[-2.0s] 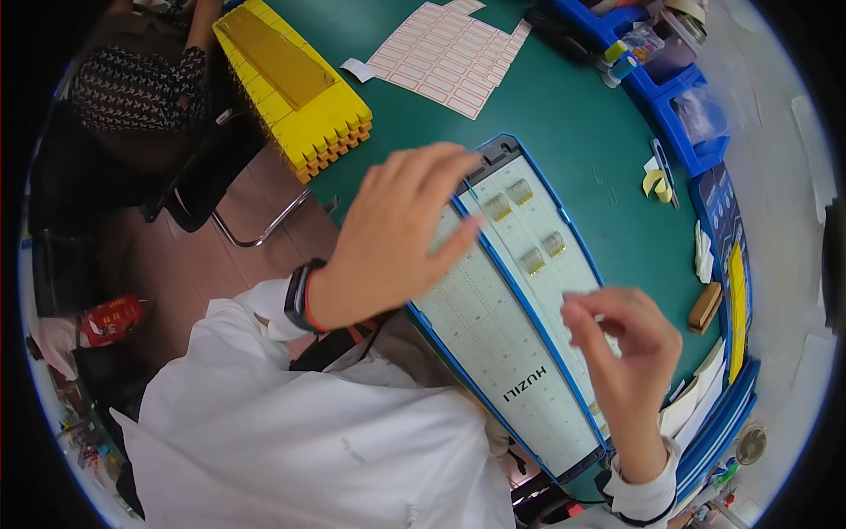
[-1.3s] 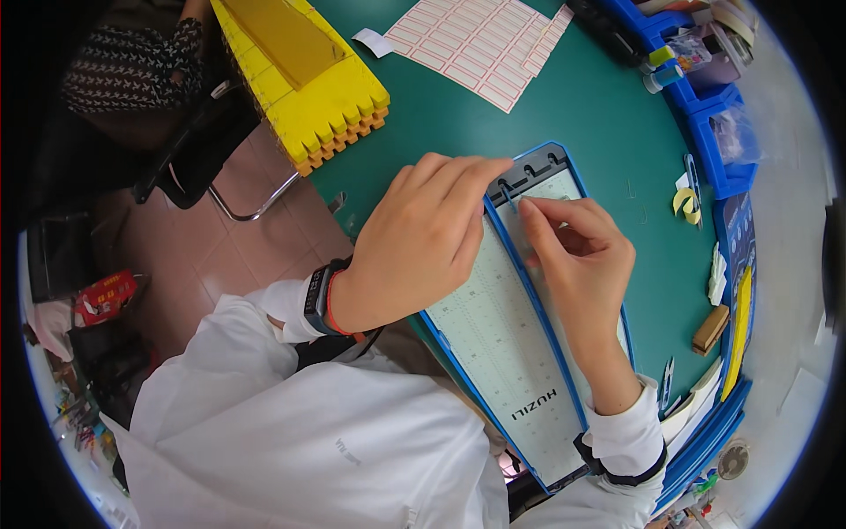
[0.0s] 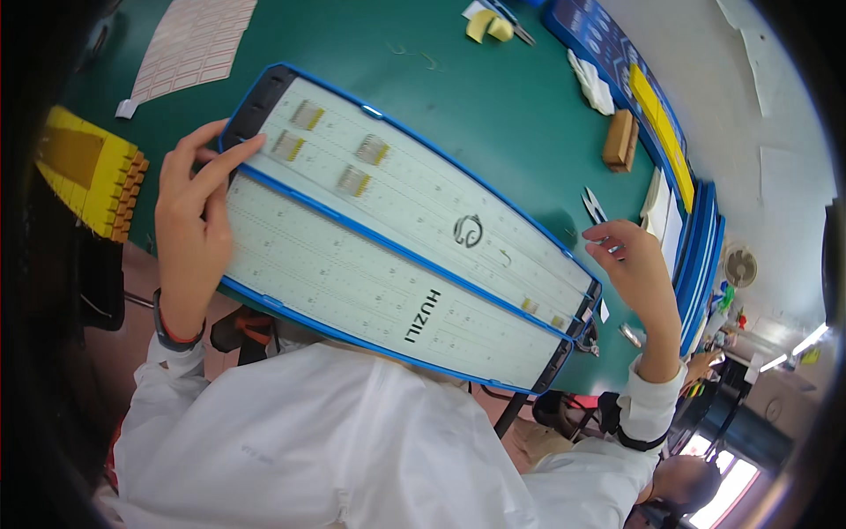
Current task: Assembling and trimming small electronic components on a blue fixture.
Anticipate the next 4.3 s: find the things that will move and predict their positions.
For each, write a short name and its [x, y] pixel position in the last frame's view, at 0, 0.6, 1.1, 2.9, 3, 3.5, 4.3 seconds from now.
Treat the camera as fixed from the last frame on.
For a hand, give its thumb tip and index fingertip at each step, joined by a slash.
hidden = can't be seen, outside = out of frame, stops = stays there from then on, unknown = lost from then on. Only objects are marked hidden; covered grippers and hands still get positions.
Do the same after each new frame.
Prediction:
black-handled pliers: [586, 343] hidden hidden [604, 323] [618, 339] [552, 341] [545, 342]
thin fishing line with blue tip: [423, 212] [379, 214] [423, 231] [401, 243] stops
left hand: [214, 179]/[253, 138] [207, 162]/[244, 131] [203, 154]/[241, 124] [474, 342]/[495, 293] [477, 346]/[494, 296] [464, 344]/[494, 300] [456, 336]/[489, 306]
right hand: [596, 241]/[593, 225] [498, 266]/[523, 257] [586, 311]/[594, 303] [570, 335]/[603, 299] [621, 347]/[641, 321] [619, 336]/[601, 331] [618, 329]/[600, 335]

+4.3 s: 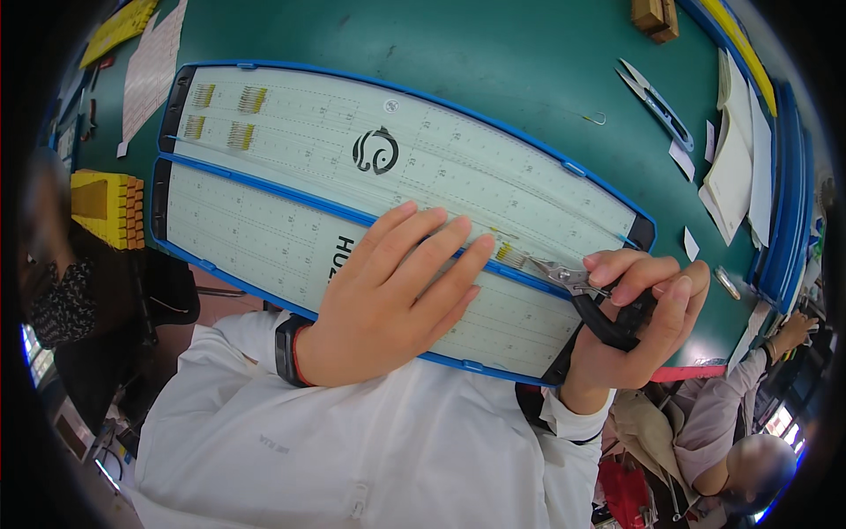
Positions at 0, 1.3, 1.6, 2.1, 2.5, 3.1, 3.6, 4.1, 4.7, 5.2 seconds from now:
black-handled pliers: [594, 296] [594, 292] [595, 293] [596, 293] [596, 293] [591, 293] [596, 294] [584, 278] [595, 291] [597, 294]
right hand: [691, 285]/[662, 292] [688, 283]/[659, 284] [690, 281]/[661, 285] [692, 282]/[664, 290] [690, 282]/[662, 289] [688, 274]/[663, 288] [694, 288]/[665, 292] [691, 275]/[656, 275] [694, 279]/[667, 288] [696, 280]/[667, 288]

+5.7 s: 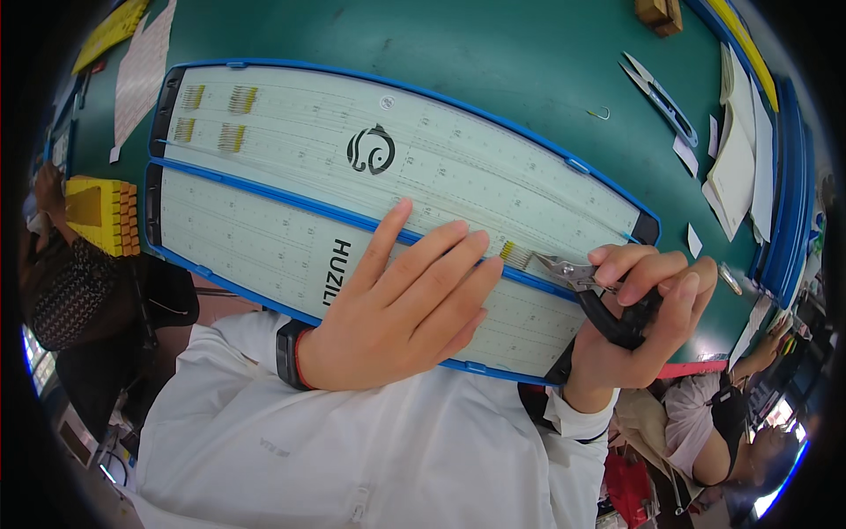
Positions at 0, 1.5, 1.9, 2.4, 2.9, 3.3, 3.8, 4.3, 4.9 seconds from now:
black-handled pliers: [598, 292] [669, 308] [669, 308] [669, 308] [669, 308] [669, 308] [684, 285] [645, 324] [648, 326]
left hand: [457, 307]/[485, 259] [443, 357]/[443, 290] [443, 367]/[437, 280] [474, 411]/[466, 319] [514, 403]/[517, 320] [504, 397]/[513, 320] [511, 389]/[514, 316] [515, 385]/[511, 317] [521, 384]/[503, 323]
right hand: [696, 281]/[668, 289] [620, 132]/[631, 115] [615, 112]/[613, 98] [604, 300]/[611, 286] [641, 293]/[669, 257] [666, 280]/[694, 254] [644, 267]/[693, 230] [708, 320]/[697, 296] [707, 321]/[688, 300]

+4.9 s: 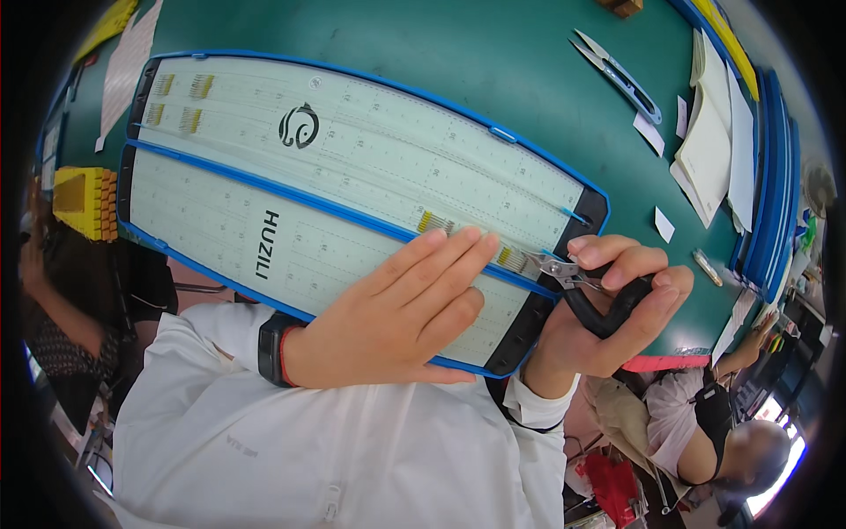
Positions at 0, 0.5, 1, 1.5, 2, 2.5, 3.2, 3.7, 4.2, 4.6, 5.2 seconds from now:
right hand: [676, 298]/[653, 278] [688, 308]/[655, 293] [683, 307]/[656, 294] [676, 302]/[657, 284] [676, 309]/[658, 291] [683, 311]/[667, 289] [681, 305]/[658, 296] [675, 305]/[657, 287] [682, 311]/[663, 289] [681, 307]/[655, 292] [678, 304]/[655, 295]

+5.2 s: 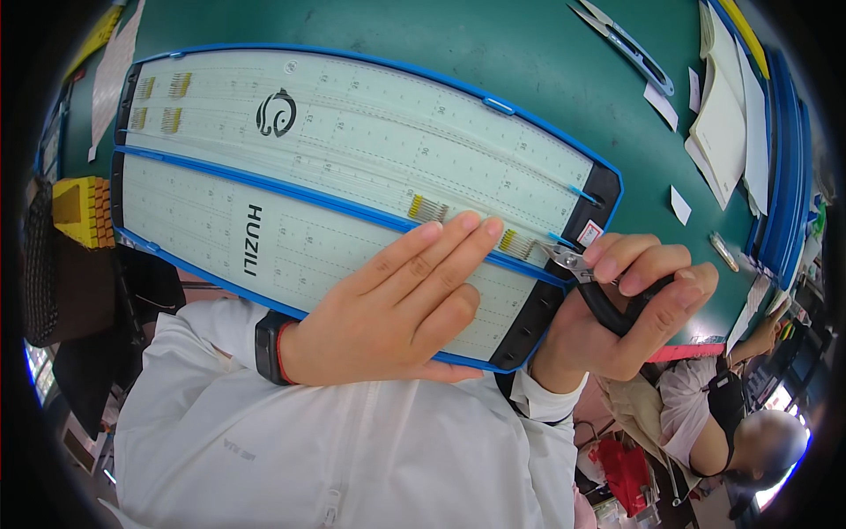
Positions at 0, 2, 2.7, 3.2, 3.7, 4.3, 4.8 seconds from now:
black-handled pliers: [600, 284] [608, 287] [606, 287] [603, 290] [600, 295] [676, 300] [656, 266]
left hand: [489, 364]/[438, 306] [489, 366]/[442, 305] [489, 365]/[441, 303] [487, 364]/[440, 305] [486, 365]/[439, 306] [472, 355]/[445, 296] [472, 328]/[472, 283]
right hand: [700, 294]/[675, 283] [709, 304]/[682, 272] [707, 302]/[679, 276] [707, 306]/[678, 275] [705, 305]/[679, 274] [635, 269]/[680, 245] [685, 353]/[691, 355]

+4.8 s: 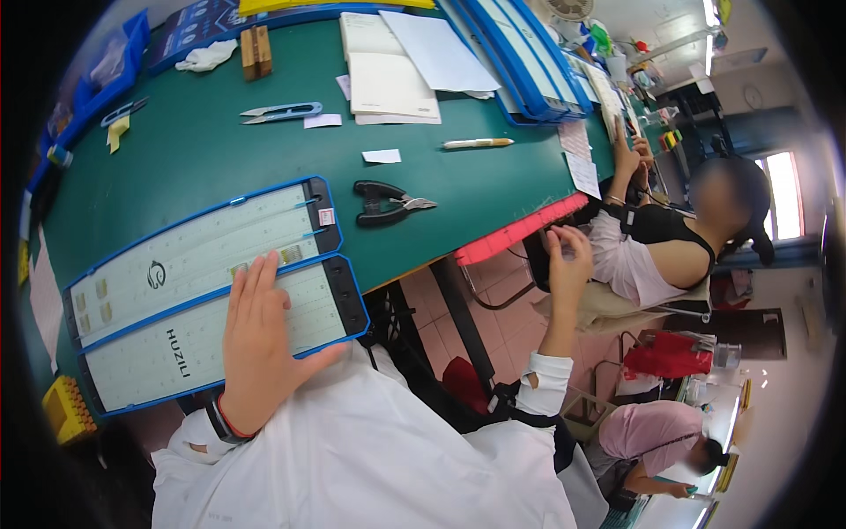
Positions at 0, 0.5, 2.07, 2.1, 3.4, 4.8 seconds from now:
thin fishing line with blue tip: hidden hidden [146, 344] [142, 343] [87, 333] [134, 285]
left hand: [326, 343]/[284, 306] [342, 341]/[292, 303] [144, 365]/[159, 372] [141, 367]/[155, 374] [93, 359]/[73, 340] [102, 373]/[87, 335]
right hand: [549, 232]/[556, 228] [554, 225]/[558, 224] [162, 354]/[127, 343] [159, 359]/[127, 349] [86, 327]/[92, 321] [256, 172]/[233, 172]

